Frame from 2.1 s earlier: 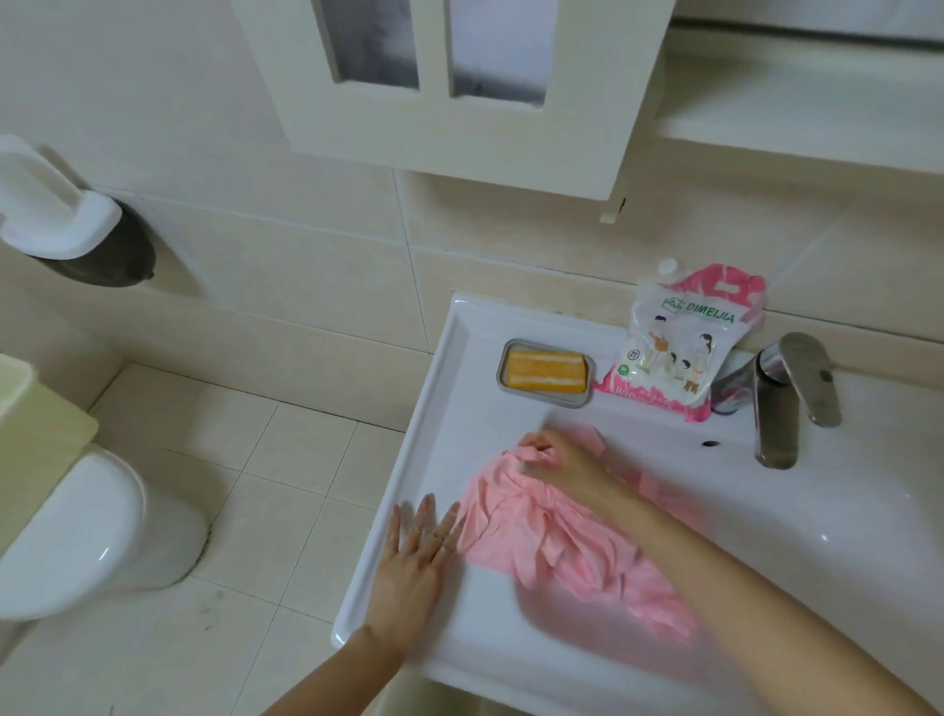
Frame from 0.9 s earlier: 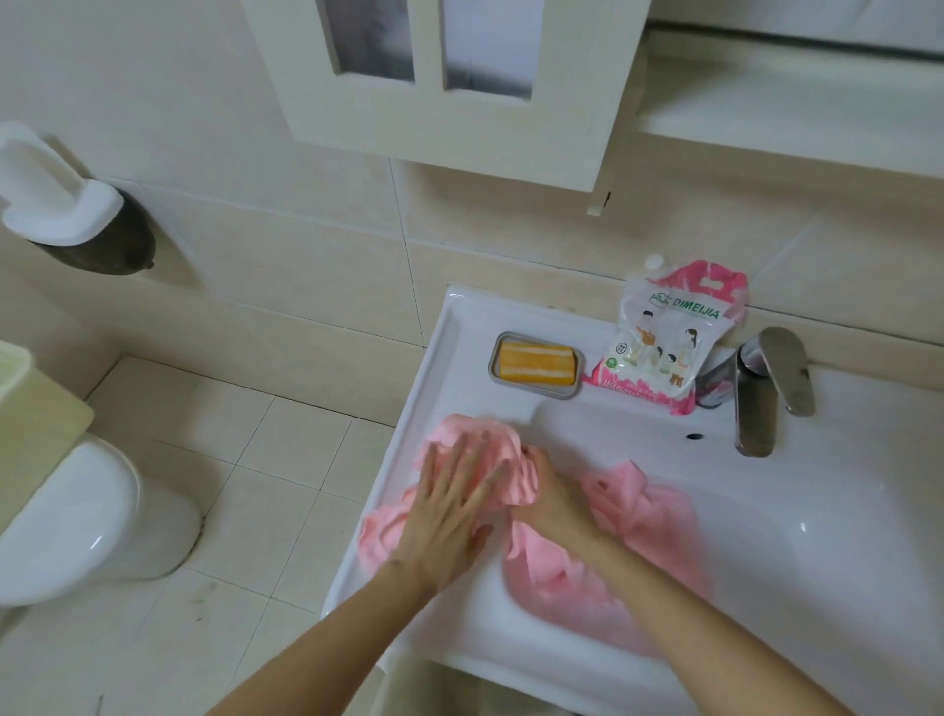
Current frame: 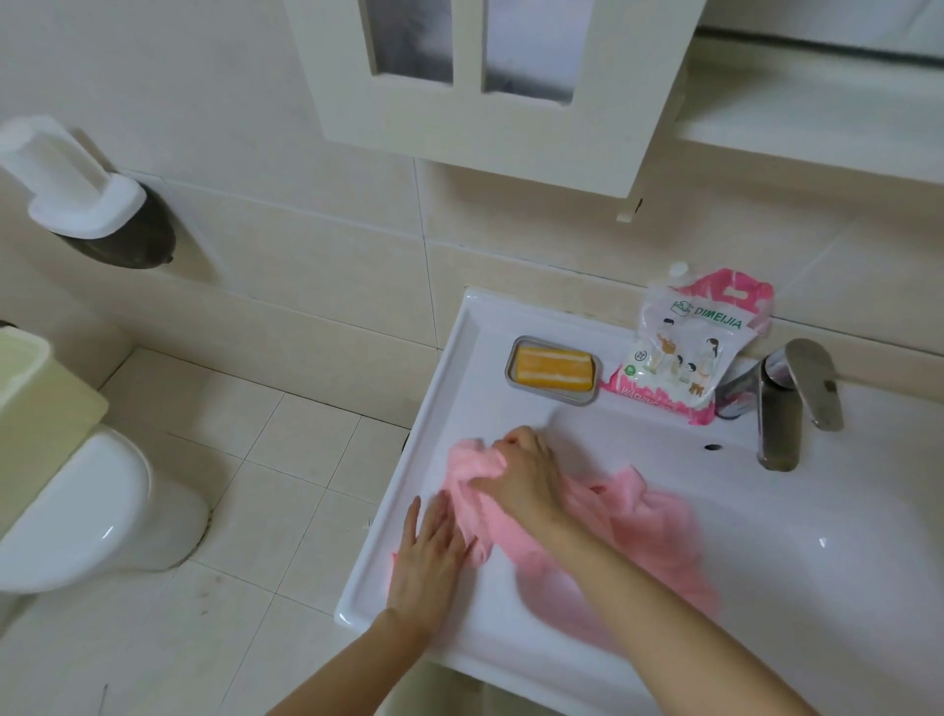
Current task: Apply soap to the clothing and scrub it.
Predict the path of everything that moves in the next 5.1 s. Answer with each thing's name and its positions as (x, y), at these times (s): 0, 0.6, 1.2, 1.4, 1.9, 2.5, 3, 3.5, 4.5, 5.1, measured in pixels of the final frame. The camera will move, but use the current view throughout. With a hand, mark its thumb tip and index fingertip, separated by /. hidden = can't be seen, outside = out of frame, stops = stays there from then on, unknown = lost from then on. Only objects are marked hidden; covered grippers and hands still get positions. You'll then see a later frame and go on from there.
pink garment: (568, 517) (574, 530) (581, 523) (575, 510) (576, 509) (587, 506) (593, 503) (585, 502) stops
left hand: (434, 584)/(455, 535) (445, 555)/(461, 520) (444, 547)/(458, 520) (442, 549)/(460, 518) (443, 538)/(461, 504) (453, 535)/(467, 501) (454, 526)/(468, 498) (454, 529)/(470, 501) (462, 529)/(473, 508) (455, 535)/(469, 504)
right hand: (468, 481)/(488, 451) (455, 529)/(457, 509) (451, 508)/(463, 503) (475, 467)/(478, 476) (510, 470)/(522, 465) (511, 514)/(512, 493) (519, 501)/(526, 472) (512, 485)/(522, 464) (505, 485)/(510, 478) (536, 468)/(539, 465)

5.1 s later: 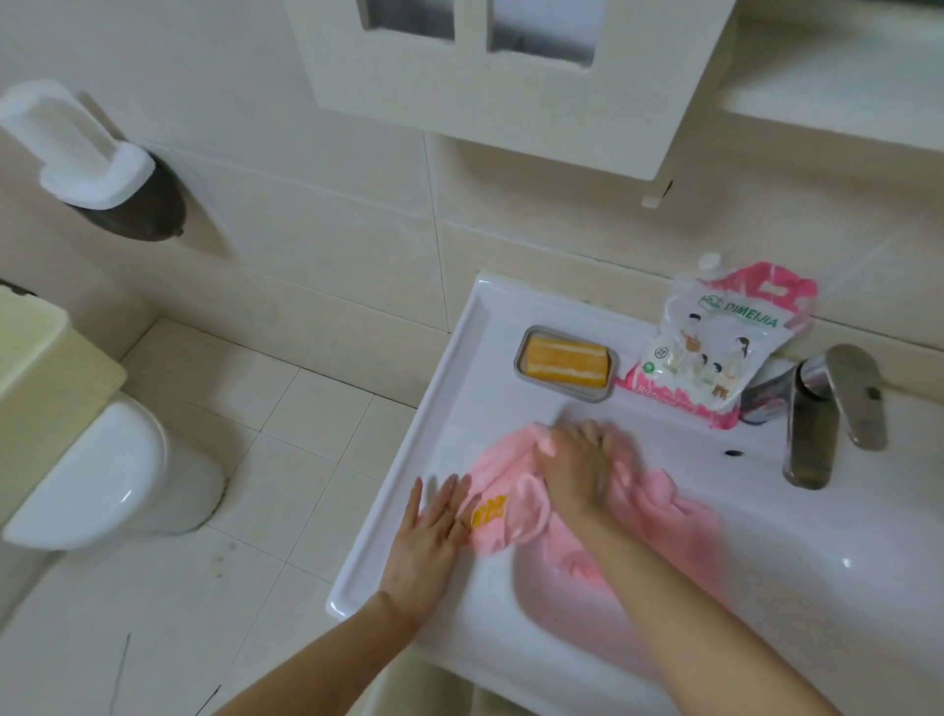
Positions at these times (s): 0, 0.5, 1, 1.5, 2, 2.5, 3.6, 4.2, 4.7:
pink garment: (590, 509) (590, 504) (572, 515) (581, 535) (576, 535) (567, 513) (574, 504) (576, 494) (574, 494)
left hand: (453, 531)/(470, 499) (456, 525)/(469, 503) (450, 528)/(470, 491) (536, 513)/(508, 444) (472, 474)/(448, 471) (439, 558)/(466, 513) (434, 547)/(458, 508) (438, 540)/(460, 500) (437, 531)/(459, 504)
right hand: (541, 466)/(544, 463) (514, 503)/(518, 479) (511, 472)/(532, 421) (517, 510)/(503, 469) (557, 553)/(545, 531) (512, 435)/(532, 430) (483, 454)/(492, 452) (494, 442)/(499, 452) (499, 454)/(506, 460)

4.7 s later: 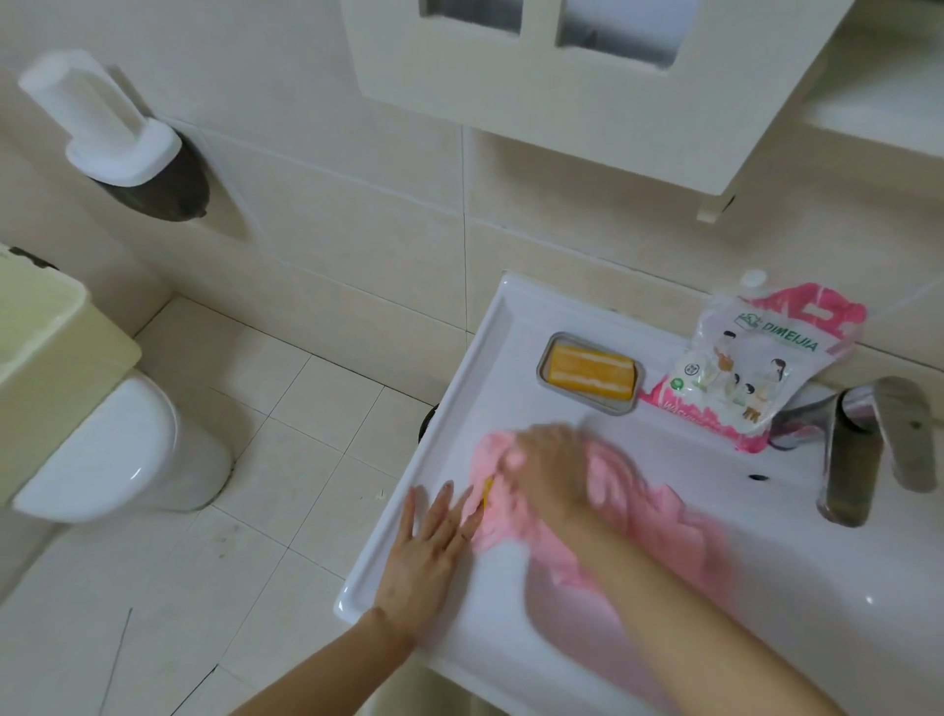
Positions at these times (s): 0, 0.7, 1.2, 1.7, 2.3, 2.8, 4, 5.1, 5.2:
pink garment: (593, 509) (594, 509) (602, 517) (619, 548) (571, 547) (560, 571) (536, 580) (535, 578) (542, 570)
left hand: (450, 537)/(472, 510) (458, 532)/(476, 506) (454, 538)/(475, 504) (520, 473)/(539, 496) (488, 483)/(436, 442) (497, 579)/(518, 532) (458, 594)/(445, 597) (455, 591)/(446, 599) (453, 595)/(452, 584)
right hand: (517, 462)/(524, 469) (528, 454)/(528, 460) (545, 475)/(543, 469) (492, 554)/(494, 536) (518, 636)/(532, 594) (452, 458)/(476, 400) (479, 476)/(486, 465) (473, 487)/(486, 487) (499, 420)/(516, 422)

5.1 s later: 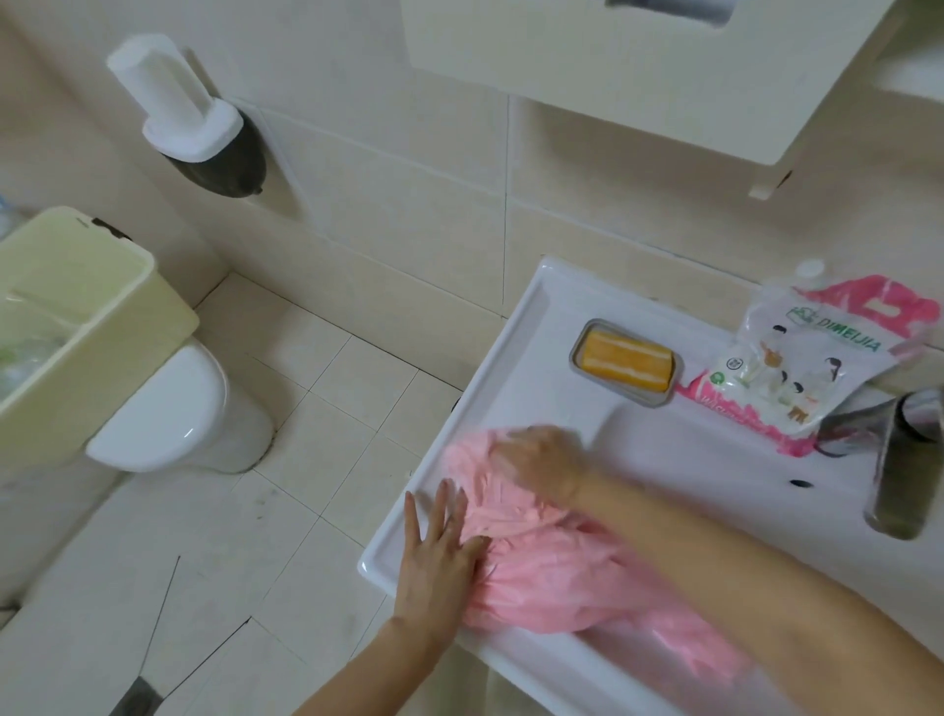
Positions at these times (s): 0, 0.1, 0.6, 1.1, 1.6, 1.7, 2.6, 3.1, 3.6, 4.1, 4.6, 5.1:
pink garment: (553, 561) (561, 555) (558, 553) (548, 558) (543, 552) (542, 549) (546, 545) (570, 550) (555, 548) (572, 539) (575, 547) (560, 543)
left hand: (473, 565)/(464, 573) (471, 568)/(471, 559) (470, 545)/(477, 527) (457, 552)/(470, 514) (458, 553)/(468, 517) (461, 550)/(471, 513) (455, 556)/(464, 520) (462, 542)/(458, 522) (460, 556)/(465, 520) (474, 557)/(478, 541) (442, 474)/(429, 500) (498, 528)/(469, 495)
right hand: (498, 466)/(511, 468) (528, 403)/(546, 407) (528, 427)/(529, 436) (491, 472)/(494, 485) (485, 470)/(500, 474) (498, 457)/(497, 464) (529, 451)/(537, 459) (495, 505)/(501, 516) (536, 454)/(538, 466) (640, 393)/(650, 395) (567, 429)/(559, 436) (470, 451)/(534, 377)

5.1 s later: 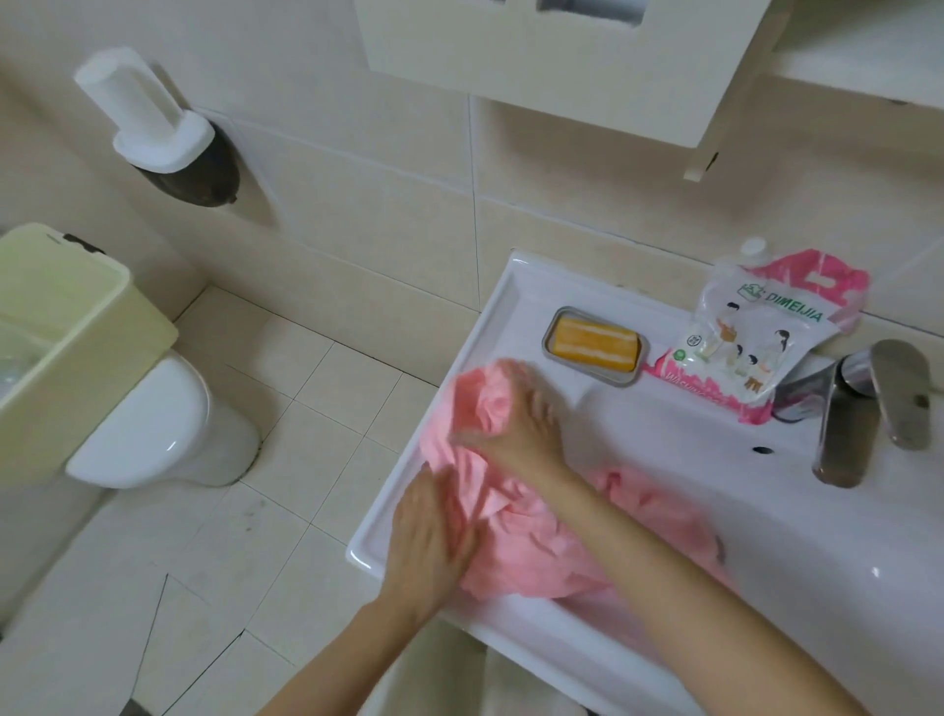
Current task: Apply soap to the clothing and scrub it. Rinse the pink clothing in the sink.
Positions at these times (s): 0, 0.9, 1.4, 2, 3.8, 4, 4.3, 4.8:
pink garment: (538, 517) (534, 520) (563, 522) (670, 539) (704, 582) (720, 566) (701, 578) (694, 562)
left hand: (478, 505)/(450, 477) (468, 541)/(463, 518) (488, 552)/(499, 536) (704, 574)/(680, 494) (673, 481)/(662, 501) (735, 543)/(716, 496) (706, 549)/(700, 520) (707, 497)/(697, 503)
right hand: (450, 436)/(508, 363) (480, 424)/(480, 405) (572, 430)/(583, 448) (727, 530)/(759, 492) (731, 571)/(723, 555) (740, 544)/(757, 516) (714, 542)/(718, 523) (722, 503)/(716, 532)

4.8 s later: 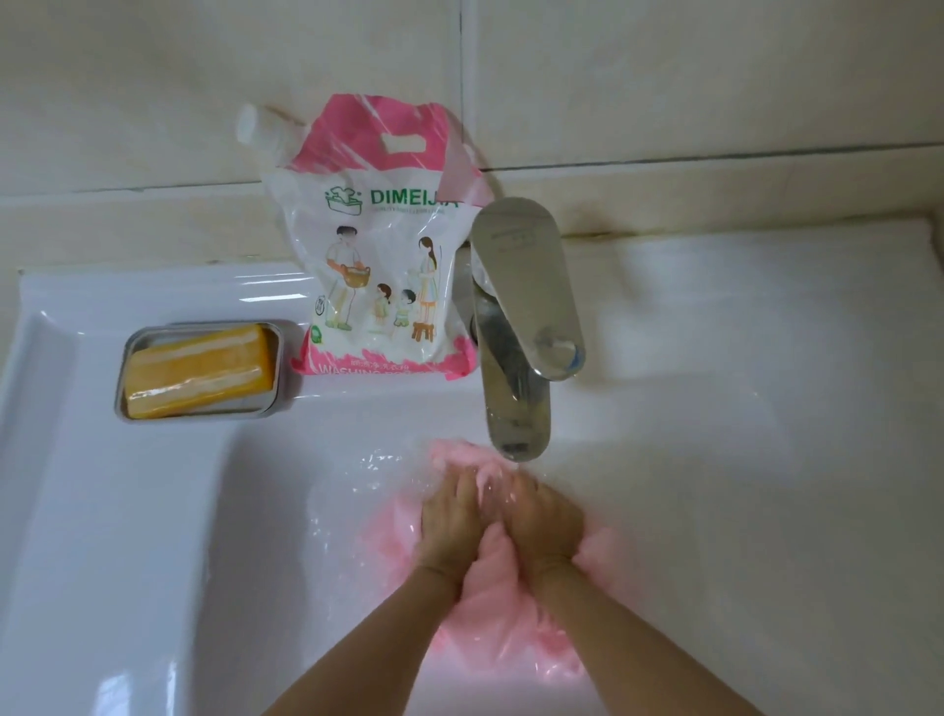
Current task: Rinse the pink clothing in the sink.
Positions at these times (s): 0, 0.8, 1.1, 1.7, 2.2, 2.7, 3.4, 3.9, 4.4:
pink garment: (494, 561) (500, 565) (493, 582) (512, 653) (496, 597) (491, 555) (496, 565) (488, 541) (495, 611)
left hand: (482, 470)/(479, 480) (422, 599)/(410, 554) (510, 557)/(468, 494) (519, 598)/(492, 580) (455, 641)/(457, 567) (476, 504)/(472, 494) (475, 600)/(472, 548) (450, 535)/(455, 514) (471, 525)/(434, 485)
right hand: (500, 468)/(512, 501) (626, 547)/(639, 507) (503, 523)/(552, 477) (527, 607)/(535, 528) (488, 536)/(502, 523) (510, 459)/(508, 472) (480, 550)/(493, 521) (504, 469)/(508, 490) (534, 546)/(541, 518)

